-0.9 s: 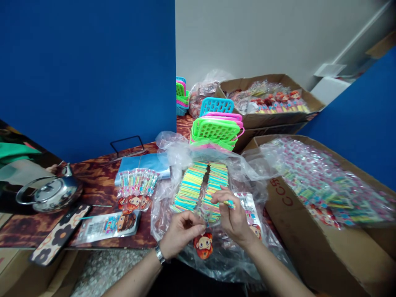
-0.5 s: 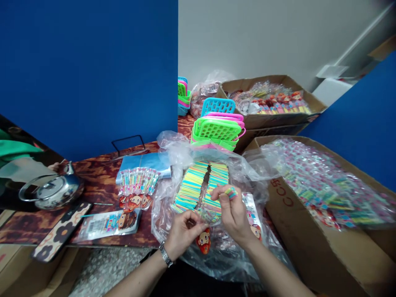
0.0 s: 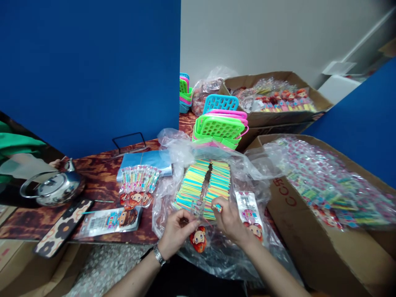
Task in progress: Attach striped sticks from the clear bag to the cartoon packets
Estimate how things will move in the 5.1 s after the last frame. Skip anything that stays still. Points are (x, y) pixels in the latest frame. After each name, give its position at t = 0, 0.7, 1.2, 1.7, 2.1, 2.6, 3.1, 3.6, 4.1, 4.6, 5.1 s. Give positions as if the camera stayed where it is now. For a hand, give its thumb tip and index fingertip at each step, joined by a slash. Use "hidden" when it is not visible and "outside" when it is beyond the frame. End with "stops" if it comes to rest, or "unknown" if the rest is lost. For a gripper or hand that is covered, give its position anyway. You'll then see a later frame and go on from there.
clear cartoon packet with red-haired girl header: (199, 230) (184, 215) (185, 217) (198, 217) (198, 213) (197, 206) (191, 210) (126, 187) (130, 187) stops
small bunch of striped sticks: (218, 207) hidden hidden (227, 188) (221, 192) (202, 201) (194, 207) (128, 181) hidden hidden hidden
clear cartoon packet with red-haired girl header: (250, 214) (250, 214) (250, 214) (250, 214) (250, 214) (250, 214) (250, 214) (250, 214) (250, 214) (250, 214) (227, 232)
left hand: (199, 221)/(193, 224) (184, 208)/(180, 212) (185, 210)/(181, 213) (199, 215)/(196, 217) (200, 213)/(198, 217) (197, 212)/(198, 210) (194, 213)/(196, 212) (136, 182)/(134, 183) (133, 181)/(127, 177) (200, 203)/(200, 195) (230, 224)/(227, 231)
right hand: (215, 207)/(211, 204) (207, 209)/(207, 210) (206, 210)/(205, 213) (223, 185)/(216, 186) (219, 187)/(210, 192) (216, 197)/(212, 182) (203, 207)/(197, 201) (228, 194)/(226, 186) (244, 195)/(244, 189) (253, 194)/(249, 193) (237, 210)/(237, 213)

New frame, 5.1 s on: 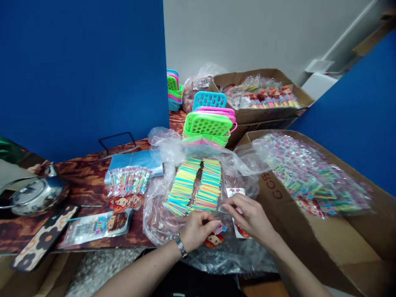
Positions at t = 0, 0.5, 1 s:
clear cartoon packet with red-haired girl header: (216, 229) (193, 243) (190, 244)
left hand: (220, 220)/(217, 227) (201, 231)/(194, 233) (200, 230)/(192, 233)
right hand: (226, 206)/(226, 210) (209, 195)/(208, 190) (214, 192)/(209, 193)

